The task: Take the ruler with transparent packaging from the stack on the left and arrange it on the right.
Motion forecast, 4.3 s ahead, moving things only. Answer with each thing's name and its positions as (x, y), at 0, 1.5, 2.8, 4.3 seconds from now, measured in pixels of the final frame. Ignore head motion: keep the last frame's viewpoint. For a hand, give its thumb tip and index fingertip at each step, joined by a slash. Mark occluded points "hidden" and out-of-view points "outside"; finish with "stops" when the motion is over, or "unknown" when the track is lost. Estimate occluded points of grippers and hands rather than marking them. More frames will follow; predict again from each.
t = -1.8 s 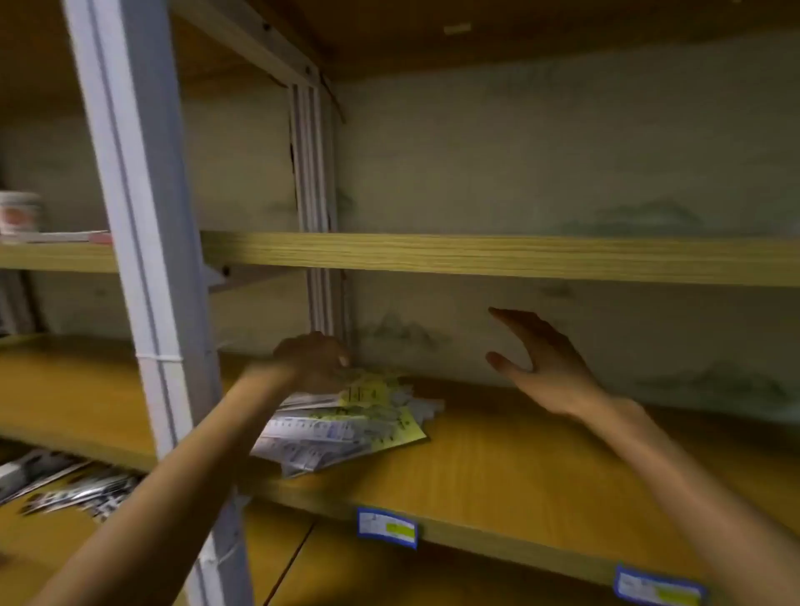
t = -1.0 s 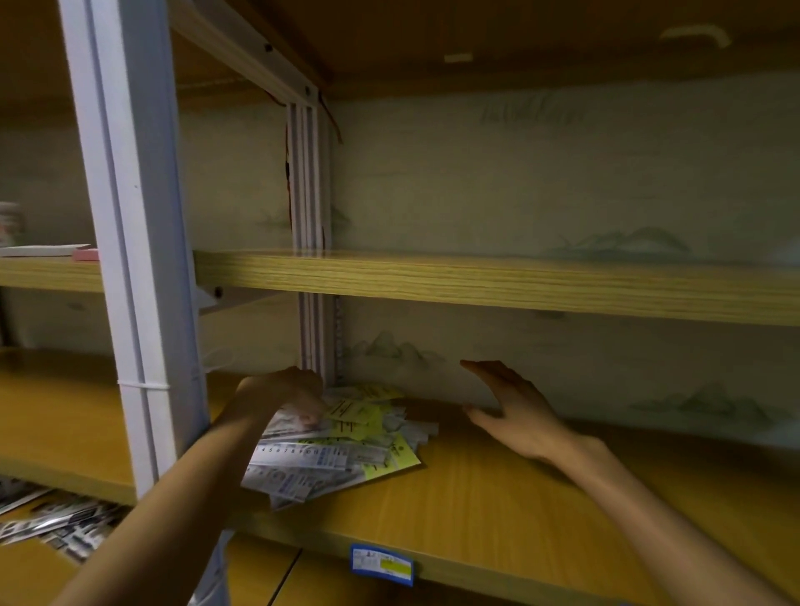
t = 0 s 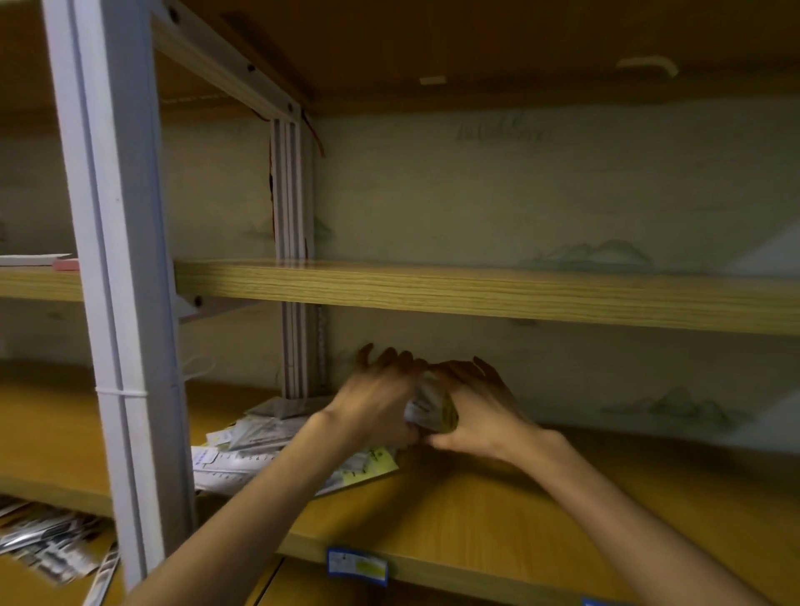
clear set-square pack with yellow label: (428, 402) (513, 419) (655, 422) outside
clear set-square pack with yellow label: hidden (322, 431) (502, 387) (645, 405)
left hand: (424, 433)/(426, 367) (329, 425)/(324, 400) (486, 405)/(489, 353) (648, 418)/(638, 357)
right hand: (421, 438)/(420, 370) (510, 442)/(505, 391) (647, 447)/(637, 391) (763, 437)/(735, 381)

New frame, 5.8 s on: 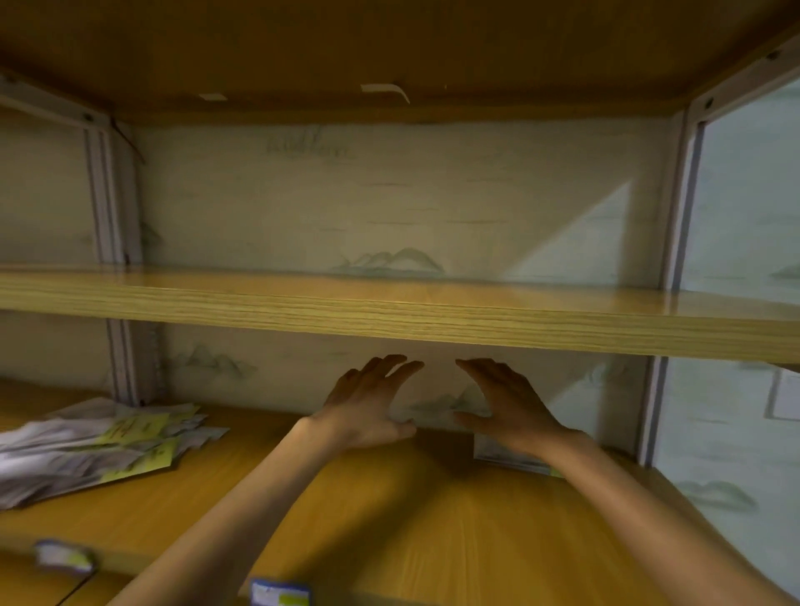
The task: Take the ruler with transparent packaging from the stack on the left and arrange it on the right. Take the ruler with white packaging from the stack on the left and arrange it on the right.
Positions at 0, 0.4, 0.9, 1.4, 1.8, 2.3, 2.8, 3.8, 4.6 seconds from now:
clear set-square pack with yellow label: hidden hidden (84, 425) (84, 425) (73, 419) (170, 392) (167, 416) (209, 432) (257, 420)
ruler in white packaging: hidden hidden hidden hidden hidden hidden hidden (78, 441) (175, 374)
left hand: (420, 420)/(422, 355) (258, 416)/(272, 344) (82, 443)/(122, 400) (62, 446)/(95, 409) (37, 454)/(71, 412) (152, 410)/(173, 360) (128, 449)/(170, 373) (60, 463)/(81, 419) (158, 392)/(173, 367)
right hand: (449, 410)/(455, 355) (298, 417)/(313, 353) (206, 418)/(229, 364) (230, 430)/(247, 380) (232, 434)/(248, 385) (183, 432)/(208, 358) (182, 436)/(199, 396) (216, 457)/(232, 401) (265, 448)/(287, 391)

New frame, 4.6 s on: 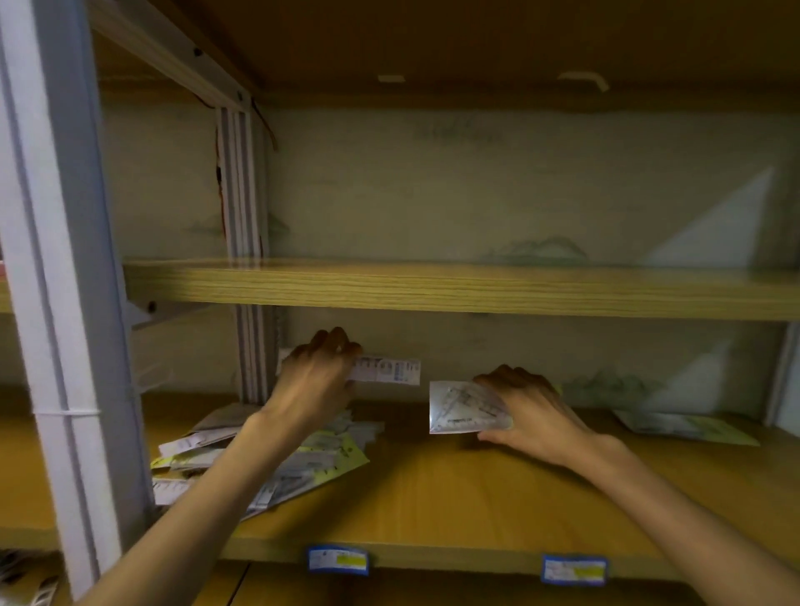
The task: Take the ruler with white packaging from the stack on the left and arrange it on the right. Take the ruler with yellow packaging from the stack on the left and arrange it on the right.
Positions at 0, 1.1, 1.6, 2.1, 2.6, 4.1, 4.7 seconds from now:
clear set-square pack with yellow label: (481, 407) (642, 411) (642, 420) (663, 422) stops
ruler in white packaging: (355, 369) (559, 380) (548, 386) (554, 389) (537, 402) (532, 426) (532, 426)
left hand: (342, 389)/(351, 362) (555, 387)/(550, 363) (545, 388)/(541, 364) (546, 391)/(544, 365) (536, 415)/(534, 367) (456, 414)/(457, 357) (257, 431)/(279, 390)
right hand: (472, 435)/(471, 378) (674, 421)/(656, 385) (662, 437)/(641, 391) (571, 403)/(557, 368) (555, 405)/(546, 393) (507, 431)/(499, 362) (388, 443)/(390, 378)

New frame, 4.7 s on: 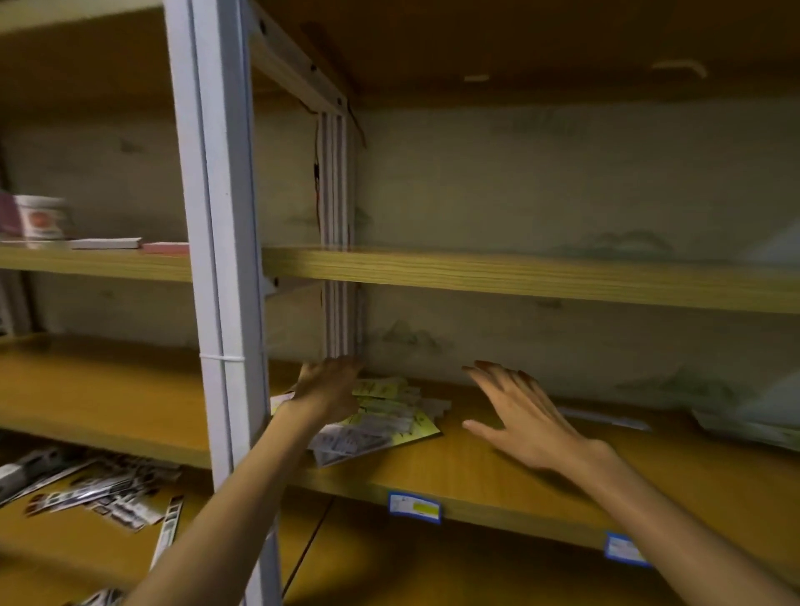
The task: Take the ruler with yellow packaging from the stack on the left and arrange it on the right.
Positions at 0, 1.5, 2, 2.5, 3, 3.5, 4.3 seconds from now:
clear set-square pack with yellow label: (362, 390) (395, 375) (460, 376) (489, 379) (511, 393) (516, 396) (548, 397)
ruler in white packaging: hidden hidden (326, 394) (326, 394) (326, 394) (359, 382) (442, 350)
left hand: (347, 395)/(364, 362) (390, 399)/(379, 359) (456, 402)/(452, 340) (402, 400)/(400, 348) (348, 405)/(339, 381) (341, 395)/(350, 374) (404, 378)/(439, 341)
right hand: (463, 414)/(466, 359) (481, 406)/(482, 353) (455, 409)/(451, 353) (484, 399)/(485, 356) (502, 412)/(505, 365) (505, 416)/(507, 369) (542, 419)/(540, 368)

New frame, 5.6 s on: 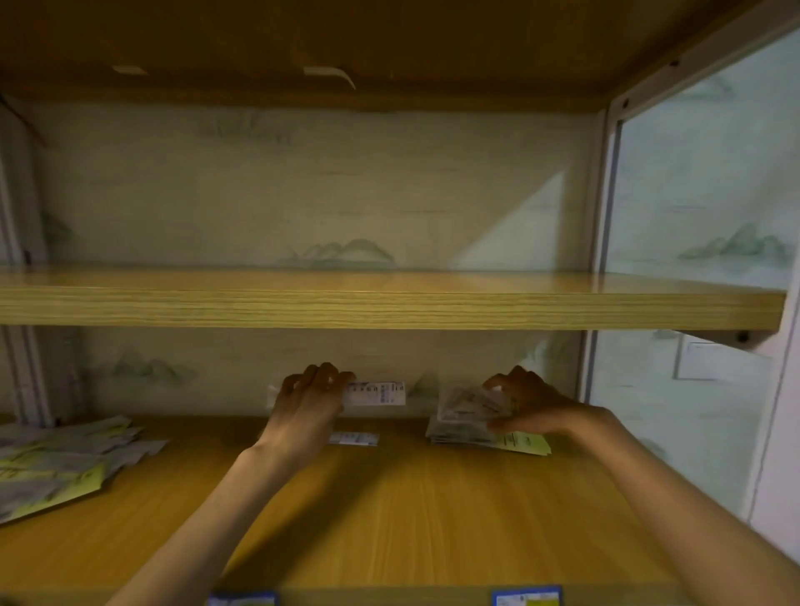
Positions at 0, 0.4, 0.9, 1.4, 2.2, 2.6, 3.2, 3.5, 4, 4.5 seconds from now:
clear set-square pack with yellow label: (482, 405) (476, 423) (493, 434) stops
ruler in white packaging: (342, 395) (352, 397) (354, 399) (337, 404) (320, 434) (314, 439) stops
left hand: (336, 407)/(351, 375) (351, 405)/(362, 378) (353, 408)/(364, 378) (332, 406)/(345, 379) (291, 407)/(297, 366) (293, 396)/(284, 330) (108, 432)/(107, 347) (32, 427)/(55, 368) (1, 462)/(6, 444) outside
right hand: (485, 427)/(483, 384) (472, 441)/(472, 401) (469, 435)/(469, 390) (356, 416)/(358, 384) (337, 439)/(346, 430) (322, 412)/(339, 345) (157, 454)/(184, 361) (80, 455)/(117, 366) (124, 451)/(153, 378) (145, 456)/(170, 390)

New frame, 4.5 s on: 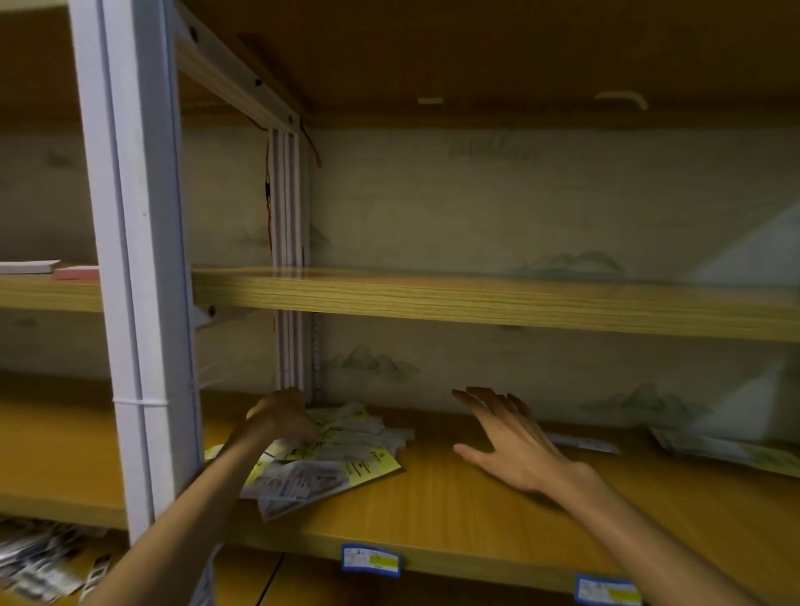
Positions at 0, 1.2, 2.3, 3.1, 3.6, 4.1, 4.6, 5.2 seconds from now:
ruler in yellow packaging: hidden (391, 408) (431, 418) (444, 402) (497, 408) (575, 414) (546, 421) (540, 434)
ruler in yellow packaging: hidden hidden (310, 458) (308, 434) (348, 373) (470, 374) (485, 378) (493, 391)
left hand: (314, 443)/(301, 427) (379, 430)/(376, 368) (310, 470)/(311, 440) (324, 446)/(340, 415) (356, 379)/(367, 361) (480, 383)/(485, 359) (501, 379)/(504, 354) (508, 393)/(511, 370)
right hand: (453, 442)/(455, 384) (424, 416)/(420, 387) (469, 437)/(467, 406) (485, 427)/(482, 400) (543, 426)/(536, 396) (621, 430)/(613, 410) (582, 429)/(583, 425) (574, 443)/(571, 423)

